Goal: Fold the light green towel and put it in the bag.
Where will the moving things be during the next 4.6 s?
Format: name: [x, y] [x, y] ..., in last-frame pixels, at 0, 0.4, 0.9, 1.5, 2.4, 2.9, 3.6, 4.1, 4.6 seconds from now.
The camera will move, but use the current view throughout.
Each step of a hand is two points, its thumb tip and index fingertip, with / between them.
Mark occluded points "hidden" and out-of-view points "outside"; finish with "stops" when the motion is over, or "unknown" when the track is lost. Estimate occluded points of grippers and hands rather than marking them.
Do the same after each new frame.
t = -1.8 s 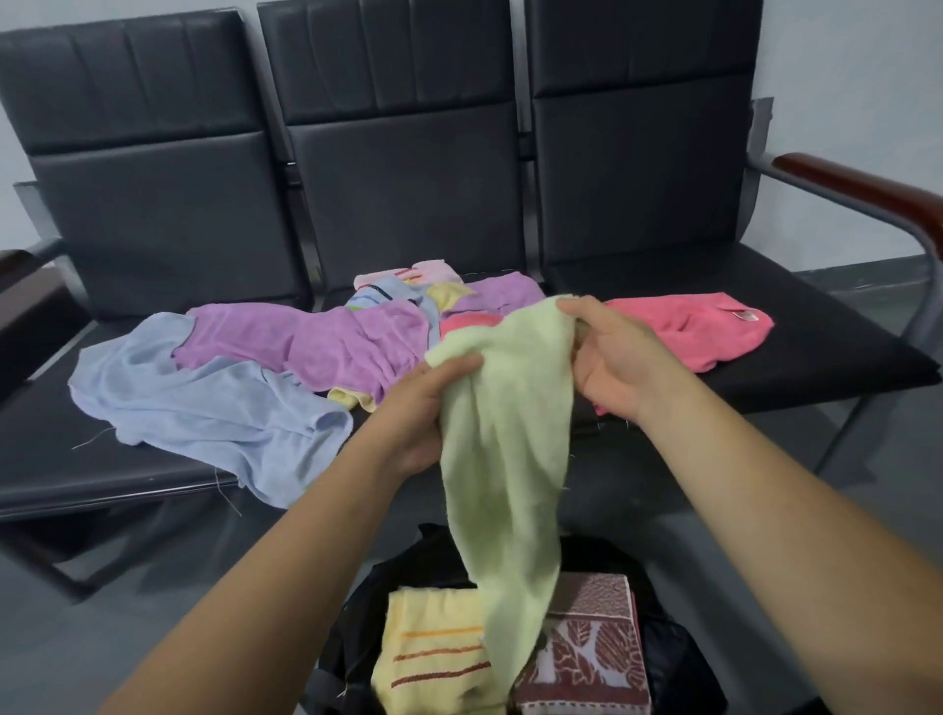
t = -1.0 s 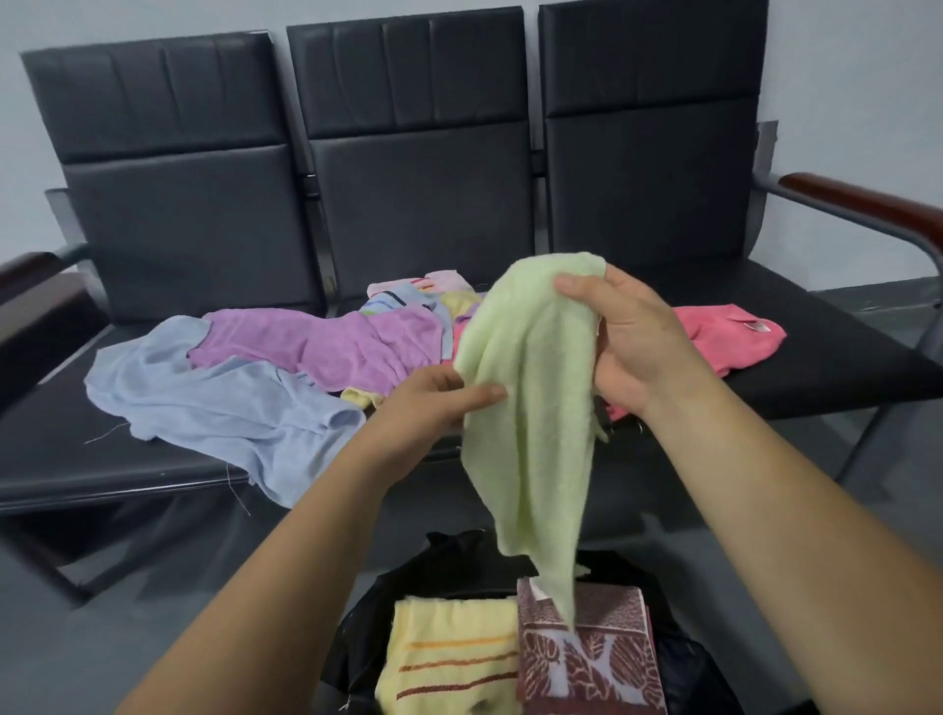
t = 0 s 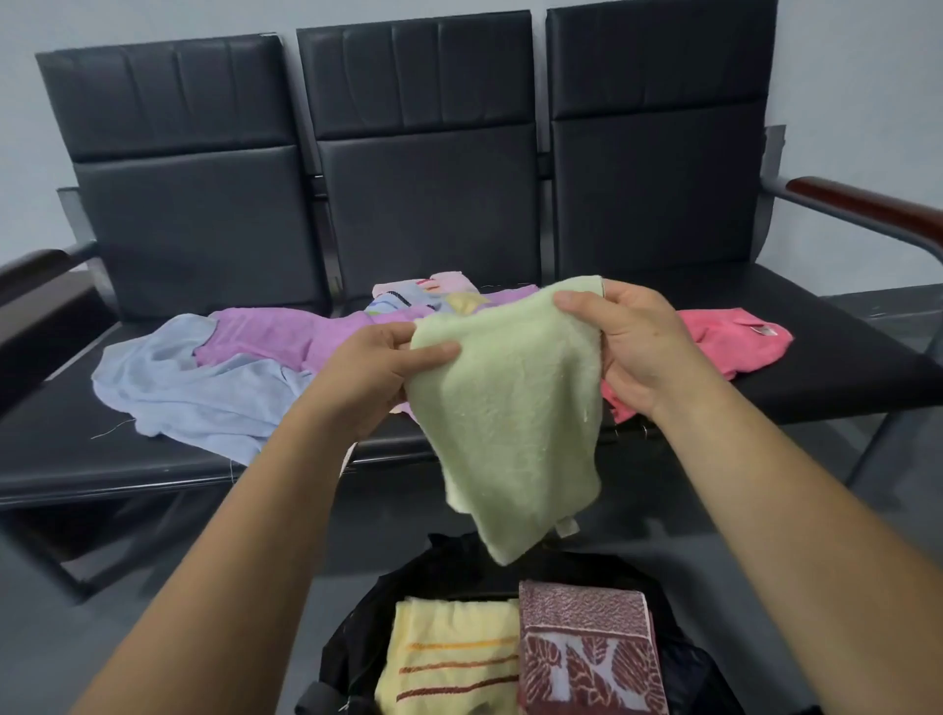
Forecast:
light green towel: [510, 405] [520, 418] [521, 399] [521, 393] [511, 383] [512, 430] [485, 431] [491, 436] [504, 428]
left hand: [456, 350]/[463, 343] [442, 344]/[458, 318] [430, 307]/[443, 316] [419, 294]/[421, 290] [429, 294]/[433, 287] [515, 393]/[512, 385] [447, 358]/[457, 350] [456, 382]/[461, 371] [451, 377]/[451, 376]
right hand: [556, 302]/[548, 301] [573, 294]/[547, 292] [574, 298]/[563, 297] [581, 287]/[580, 276] [556, 298]/[559, 268] [527, 307]/[553, 271] [529, 378]/[530, 332] [536, 407]/[521, 371] [544, 372]/[544, 346]

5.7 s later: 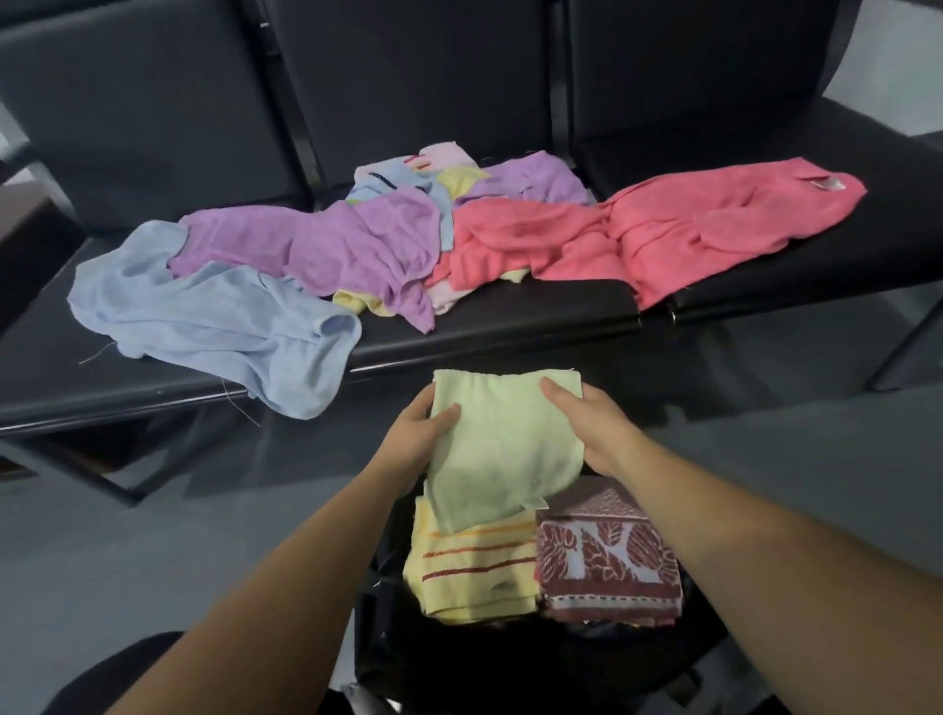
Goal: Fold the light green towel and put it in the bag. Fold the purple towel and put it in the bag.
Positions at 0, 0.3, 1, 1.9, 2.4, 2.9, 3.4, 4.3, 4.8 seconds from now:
light green towel: [502, 442] [486, 496] [468, 537] [461, 504] stops
purple towel: [327, 248] [327, 248] [327, 248] [327, 248] [328, 240] [342, 209] [364, 148] [408, 78] [511, 199]
left hand: [458, 407]/[460, 389] [455, 480]/[448, 452] [420, 522]/[407, 497] [352, 282]/[351, 256] [389, 288]/[380, 244] [333, 174]/[338, 167] [297, 21]/[295, 23] unknown
right hand: [539, 378]/[537, 388] [510, 456]/[516, 459] [518, 508]/[525, 510] [419, 264]/[427, 226] [422, 249]/[416, 255] [400, 97]/[401, 107] outside outside outside

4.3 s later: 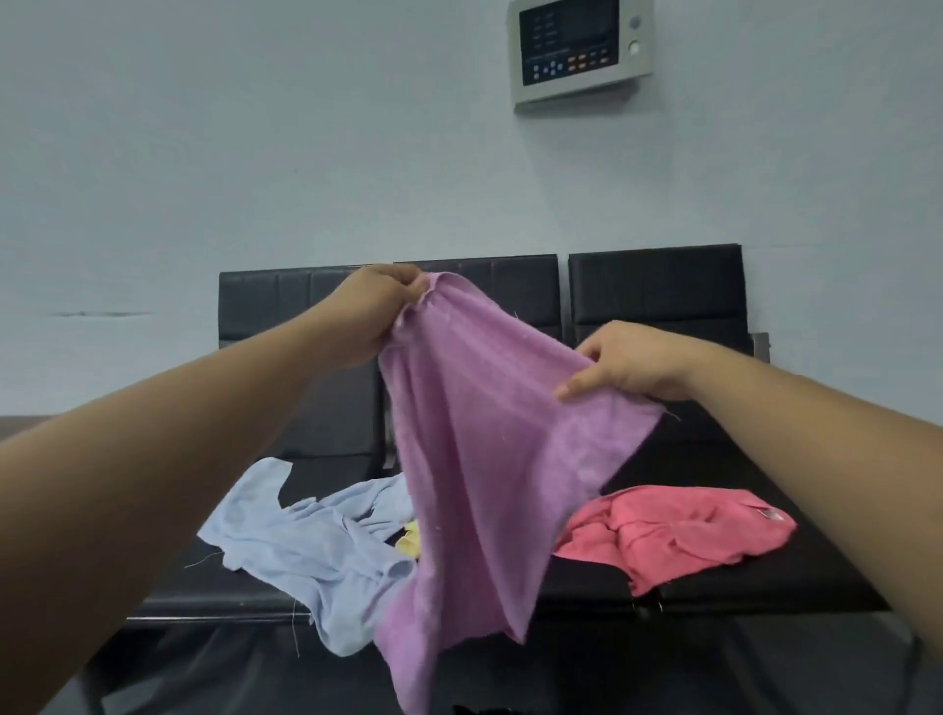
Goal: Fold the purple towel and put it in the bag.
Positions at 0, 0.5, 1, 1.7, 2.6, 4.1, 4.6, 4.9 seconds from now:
purple towel: [494, 450] [537, 508] [540, 533] [503, 533] [538, 522] [530, 529] [547, 566] [529, 565]
left hand: [432, 286]/[425, 301] [425, 355]/[395, 371] [449, 357]/[461, 357] [516, 364]/[497, 383] [474, 385]/[471, 391] [481, 419]/[507, 427] [524, 511]/[523, 527] [502, 469]/[520, 470]
right hand: [554, 402]/[566, 398] [623, 347]/[626, 346] [621, 354]/[613, 349] [517, 367]/[523, 378] [576, 373]/[572, 366] [547, 485]/[536, 479] [552, 441]/[550, 439] [564, 452]/[541, 469]

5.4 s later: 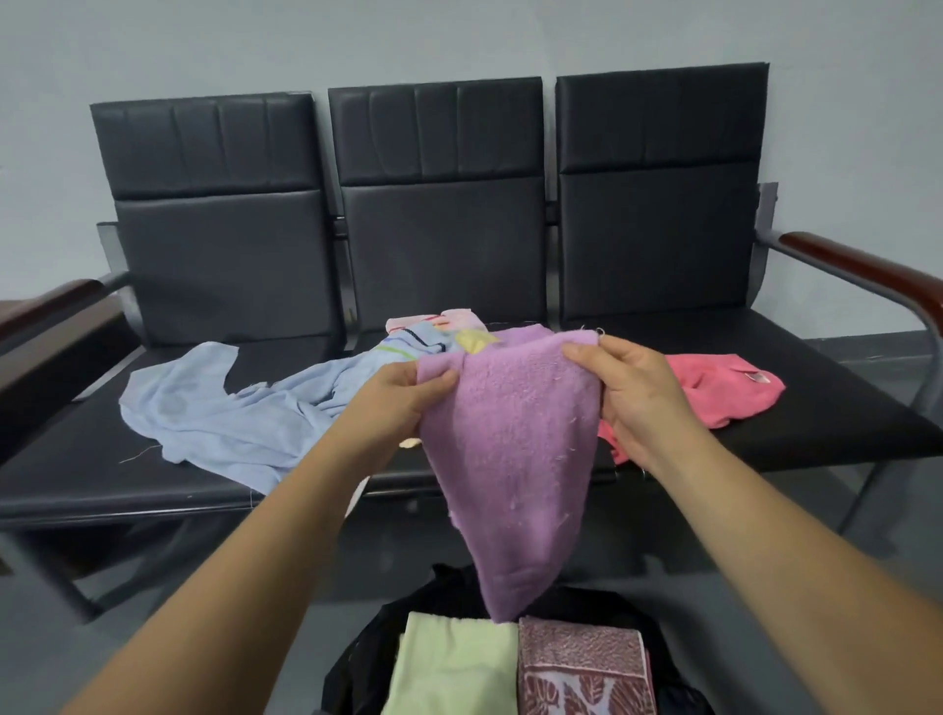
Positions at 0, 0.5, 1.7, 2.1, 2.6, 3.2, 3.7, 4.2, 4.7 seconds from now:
purple towel: [514, 450] [501, 464] [511, 477] [533, 473] [513, 455] [504, 467] [507, 475] [559, 502] [577, 614]
left hand: [460, 368]/[471, 381] [455, 380]/[470, 375] [476, 370]/[487, 366] [515, 428]/[495, 426] [494, 394]/[509, 399] [463, 413]/[459, 423] [464, 449]/[465, 422] [499, 431]/[503, 444] [541, 537]/[539, 570]
right hand: [564, 351]/[552, 350] [561, 375]/[545, 366] [489, 434]/[520, 346] [533, 387]/[552, 347] [546, 386]/[538, 371] [546, 414]/[546, 397] [555, 457]/[544, 431] [605, 440]/[592, 448] [616, 558]/[611, 563]

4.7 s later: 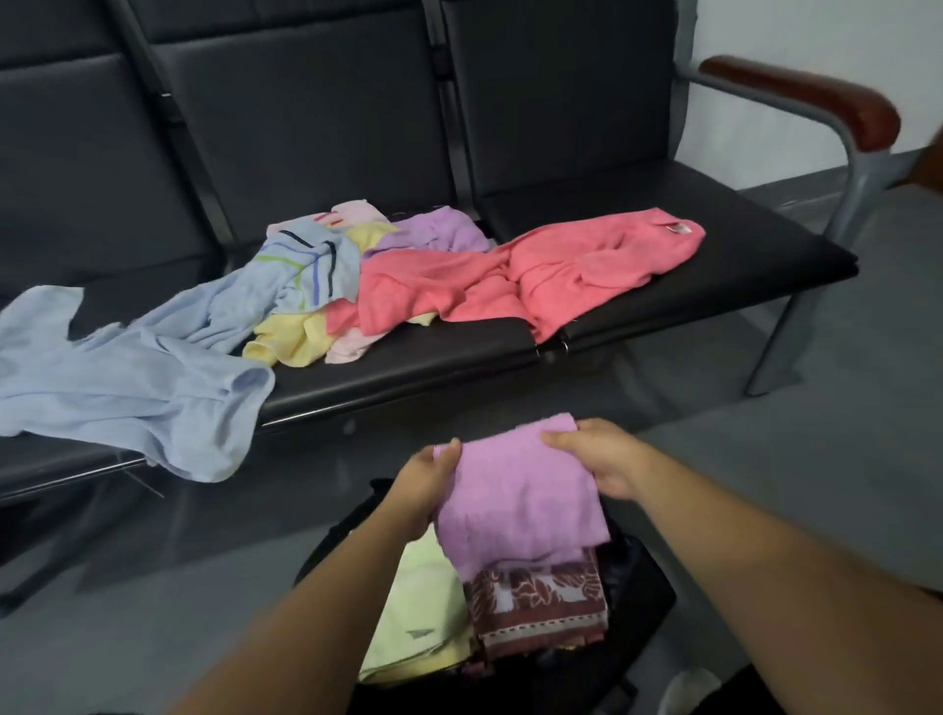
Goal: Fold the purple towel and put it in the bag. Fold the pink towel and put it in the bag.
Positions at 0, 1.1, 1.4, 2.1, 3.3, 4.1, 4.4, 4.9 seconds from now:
purple towel: [519, 497] [513, 521] stops
pink towel: [530, 276] [530, 276] [530, 276] [525, 251] [437, 167] [306, 112] [263, 287] [352, 303]
left hand: [462, 434]/[466, 467] [418, 342]/[421, 348] [330, 290]/[331, 296] [368, 281]/[360, 286] [244, 60]/[282, 111] unknown
right hand: [543, 439]/[540, 444] [506, 338]/[499, 342] [438, 269]/[437, 279] [401, 259]/[412, 266] outside outside outside outside

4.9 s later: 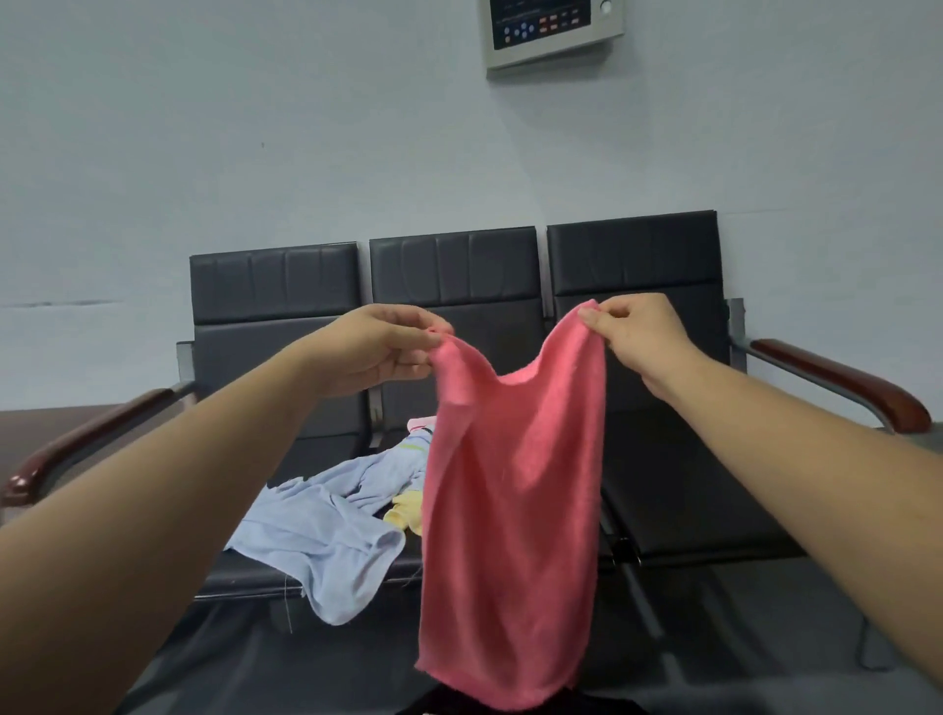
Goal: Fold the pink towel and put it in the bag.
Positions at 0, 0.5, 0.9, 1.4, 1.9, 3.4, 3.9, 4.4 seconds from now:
pink towel: [513, 509] [509, 534] [507, 537] [526, 486] [517, 504] [522, 490] [505, 520] [528, 504]
left hand: [440, 344]/[450, 334] [485, 353]/[481, 356] [486, 361]/[473, 374] [459, 332]/[455, 323] [500, 313]/[490, 321] [494, 435]/[502, 438] [492, 437]/[492, 399] [471, 419]/[493, 426]
right hand: [584, 311]/[580, 323] [498, 348]/[512, 370] [510, 363]/[508, 371] [586, 312]/[588, 290] [522, 343]/[518, 344] [529, 359]/[527, 356] [535, 426]/[526, 420] [540, 402]/[532, 410]

